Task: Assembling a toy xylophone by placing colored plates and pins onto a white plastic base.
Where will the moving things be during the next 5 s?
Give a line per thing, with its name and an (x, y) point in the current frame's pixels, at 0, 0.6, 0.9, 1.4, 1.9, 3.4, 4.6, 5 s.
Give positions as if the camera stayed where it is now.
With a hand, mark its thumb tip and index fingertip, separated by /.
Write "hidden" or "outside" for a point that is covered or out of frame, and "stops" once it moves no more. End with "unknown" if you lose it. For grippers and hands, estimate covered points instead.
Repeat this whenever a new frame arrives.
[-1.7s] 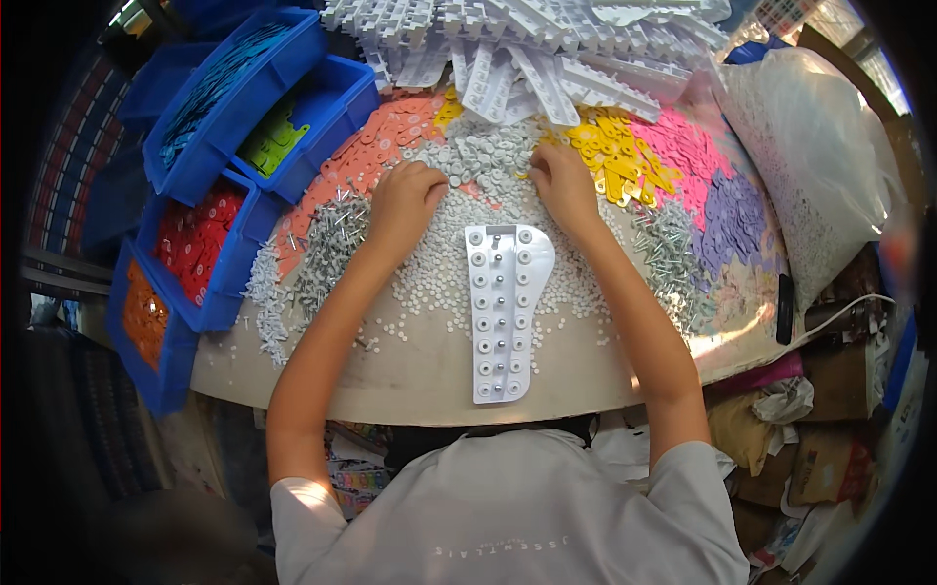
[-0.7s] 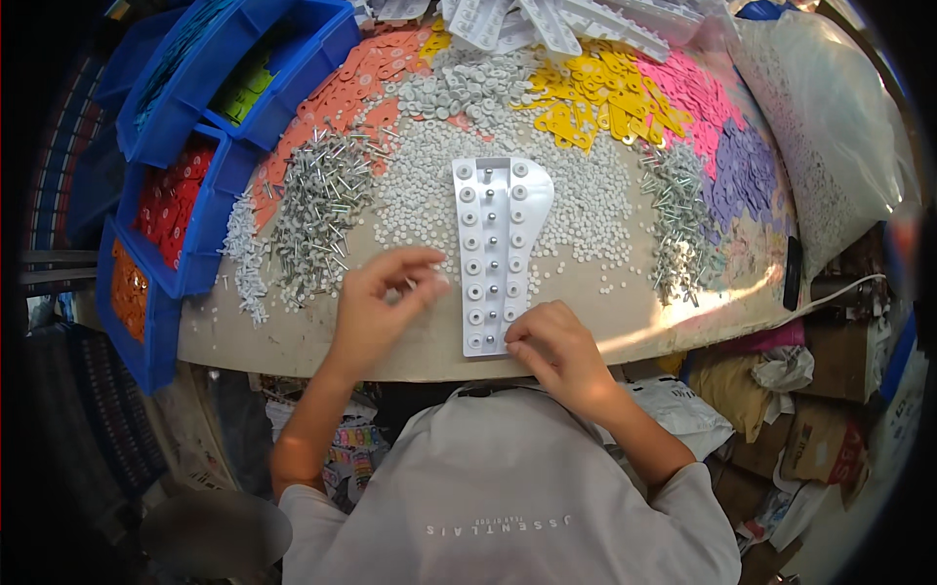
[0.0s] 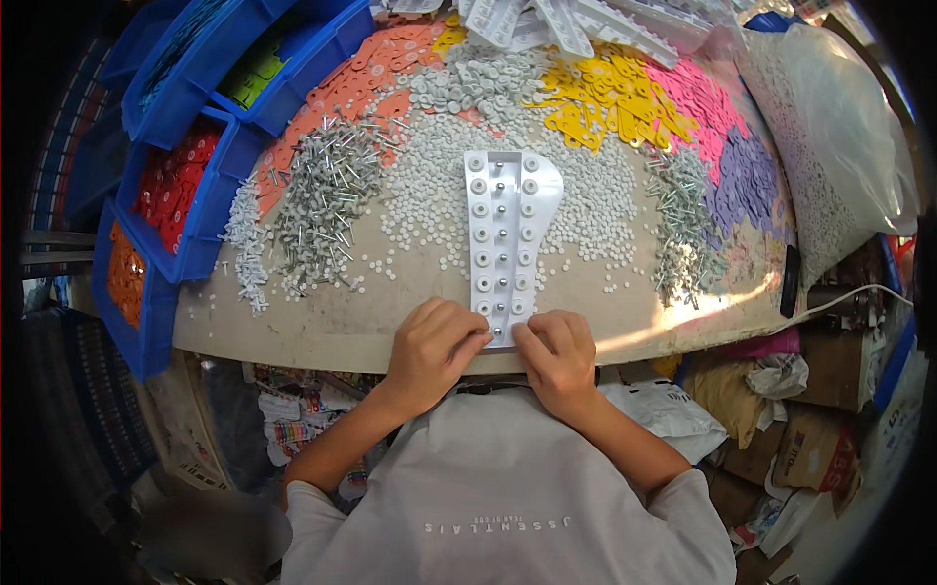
orange xylophone plate: hidden hidden hidden hidden (151, 280) (364, 181) (498, 168) (500, 168)
red xylophone plate: hidden hidden hidden hidden hidden (485, 188) (504, 190) (504, 190)
left hand: (483, 338)/(481, 327) (429, 308)/(432, 294) (290, 290)/(276, 270) (177, 294)/(172, 289) (138, 289)/(138, 281) (366, 180)/(365, 171) (191, 23)/(172, 19) (199, 79)/(201, 74)
right hand: (526, 342)/(521, 329) (547, 318)/(545, 302) (417, 245)/(394, 233) (194, 210)/(193, 192) (198, 189)/(199, 173) (498, 187)/(505, 178) (504, 192)/(528, 133) (363, 101)/(356, 71)

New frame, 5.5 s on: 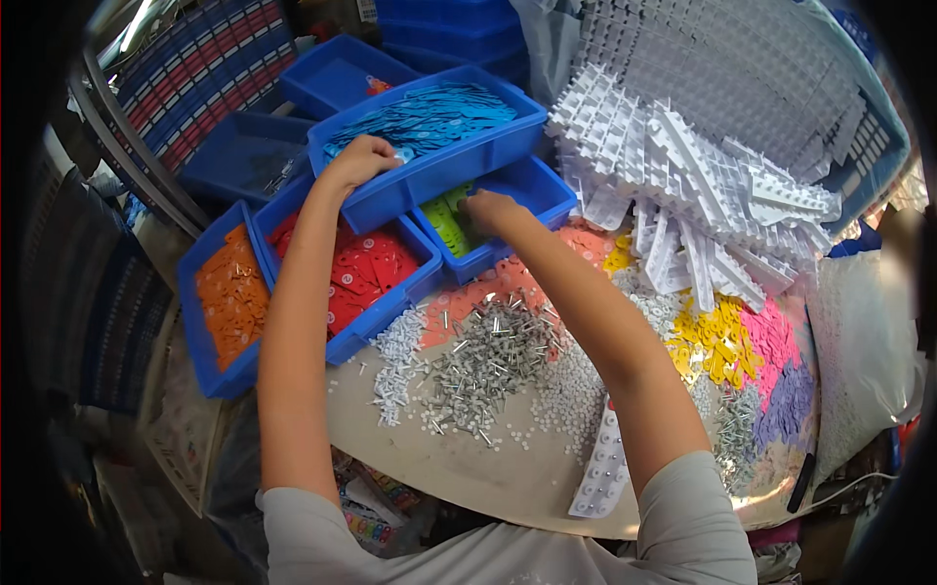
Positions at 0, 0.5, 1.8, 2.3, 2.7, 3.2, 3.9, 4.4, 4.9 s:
blue xylophone plate: (400, 154) (388, 154) (627, 418) stops
green xylophone plate: hidden (500, 200) (613, 439) stops
salmon xylophone plate: hidden hidden hidden hidden hidden hidden (437, 319) (586, 429) (598, 446)
yellow xylophone plate: hidden hidden hidden hidden hidden hidden (695, 369) (705, 411) (610, 479)
left hand: (401, 162)/(400, 162) (392, 141)/(392, 146) (604, 413)/(604, 407) (616, 423)/(616, 410) (609, 391)/(605, 377) (422, 331)/(418, 324) (426, 316)/(422, 314) (564, 427)/(569, 418) (574, 441)/(574, 438)
right hand: (475, 231)/(469, 217) (493, 219)/(490, 196) (614, 442)/(623, 433) (611, 440)/(649, 409) (611, 441)/(644, 408) (624, 436)/(645, 412) (695, 366)/(695, 363) (706, 418)/(705, 410) (614, 479)/(617, 475)

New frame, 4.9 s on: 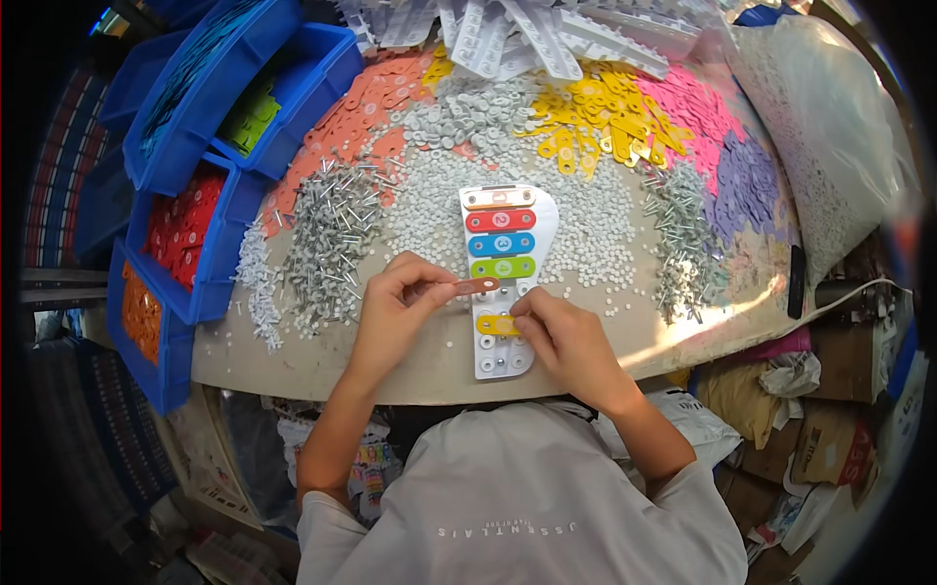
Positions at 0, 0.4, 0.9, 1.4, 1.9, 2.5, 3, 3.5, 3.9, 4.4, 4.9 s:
salmon xylophone plate: (471, 287) (498, 290) stops
pink xylophone plate: hidden hidden hidden hidden hidden (665, 104) (639, 147) (502, 367) (495, 347) (505, 339) (509, 335)
left hand: (450, 289)/(451, 286) (475, 288)/(472, 286) (488, 292)/(480, 278) (481, 365)/(481, 331) (477, 349)/(468, 321) (455, 320)/(455, 304) (448, 317)/(450, 305) (504, 380)/(493, 380) (480, 338)/(459, 320) (478, 340)/(458, 326) (483, 382)/(460, 352)
right hand: (520, 321)/(524, 314) (517, 316)/(529, 307) (514, 314)/(538, 297) (573, 265)/(585, 266) (688, 135)/(686, 127) (661, 109)/(670, 107) (655, 163)/(648, 160) (519, 369)/(520, 354) (516, 342)/(525, 337) (514, 335)/(539, 330) (727, 236)/(730, 225)

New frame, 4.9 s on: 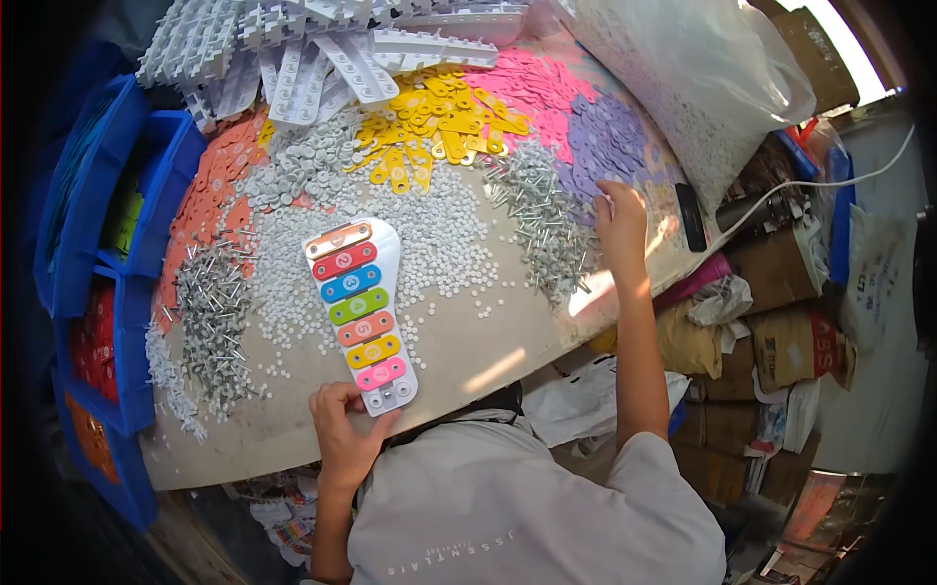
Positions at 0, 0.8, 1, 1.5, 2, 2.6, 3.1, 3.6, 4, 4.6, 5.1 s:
purple xylophone plate: hidden (424, 369) (392, 394) (401, 386) (393, 391) stops
small white pin: hidden hidden hidden hidden hidden hidden hidden hidden hidden (294, 357) (303, 248)
small white pin: hidden hidden hidden hidden hidden hidden hidden hidden hidden (560, 160) (343, 227)
left hand: (393, 415)/(359, 394) (367, 387)/(346, 374) (377, 389)/(354, 376) (393, 385)/(368, 373) (196, 407)/(191, 406) (178, 404)/(175, 399) (226, 392)/(225, 390) (316, 385)/(308, 391) (319, 383)/(310, 389) (295, 359)/(296, 353) (309, 241)/(317, 239)
right hand: (598, 199)/(598, 187) (455, 357)/(447, 343) (420, 383)/(420, 373) (430, 363)/(456, 354) (448, 332)/(465, 344) (588, 240)/(590, 227) (589, 187)/(590, 179) (560, 190)/(559, 182) (557, 212)/(556, 210) (559, 167)/(563, 168) (376, 216)/(377, 210)

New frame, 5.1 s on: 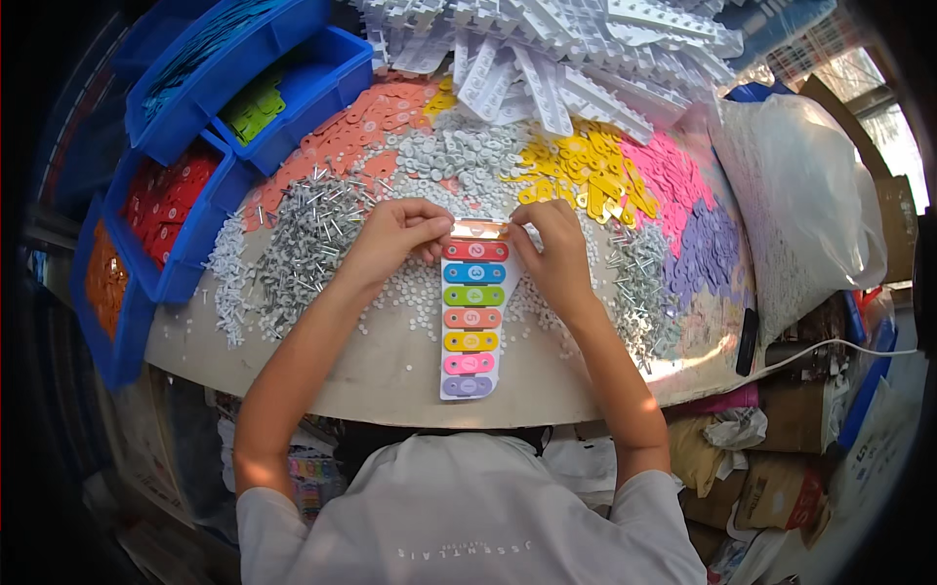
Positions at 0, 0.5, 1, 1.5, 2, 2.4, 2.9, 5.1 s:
small white pin: hidden hidden hidden hidden hidden hidden (238, 271) (451, 253)
small white pin: hidden hidden hidden hidden hidden hidden (509, 287) (499, 255)
left hand: (445, 222)/(450, 223) (456, 226)/(447, 227) (451, 222)/(428, 229) (384, 281)/(385, 271) (333, 321)/(335, 319) (242, 278)/(239, 276) (243, 273)/(242, 274) (258, 248)/(255, 235)
right hand: (514, 230)/(520, 225) (500, 229)/(518, 225) (483, 232)/(505, 242) (656, 237)/(659, 236) (671, 263)/(672, 259) (669, 268)/(670, 267) (521, 295)/(514, 289) (590, 283)/(594, 284)

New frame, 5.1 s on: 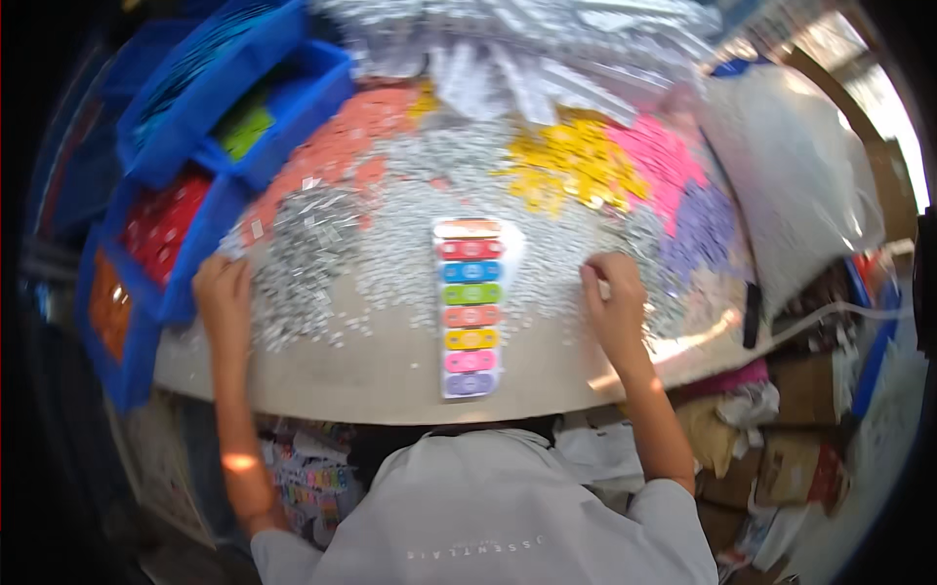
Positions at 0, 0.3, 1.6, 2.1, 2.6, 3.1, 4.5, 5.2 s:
small white pin: hidden hidden hidden hidden hidden hidden (536, 272) (498, 295)
small white pin: hidden hidden hidden hidden hidden hidden (247, 317) (433, 310)
left hand: (259, 258)/(256, 246) (249, 274)/(244, 265) (448, 268)/(453, 269) (460, 260)/(445, 241) (462, 265)/(445, 241) (446, 285)/(429, 251) (253, 316)/(246, 316) (421, 304)/(422, 303)
right hand: (590, 270)/(594, 271) (665, 253)/(666, 249) (513, 265)/(511, 274) (512, 261)/(528, 236) (487, 273)/(509, 239) (519, 251)/(536, 229) (544, 278)/(548, 271) (499, 297)/(513, 293)

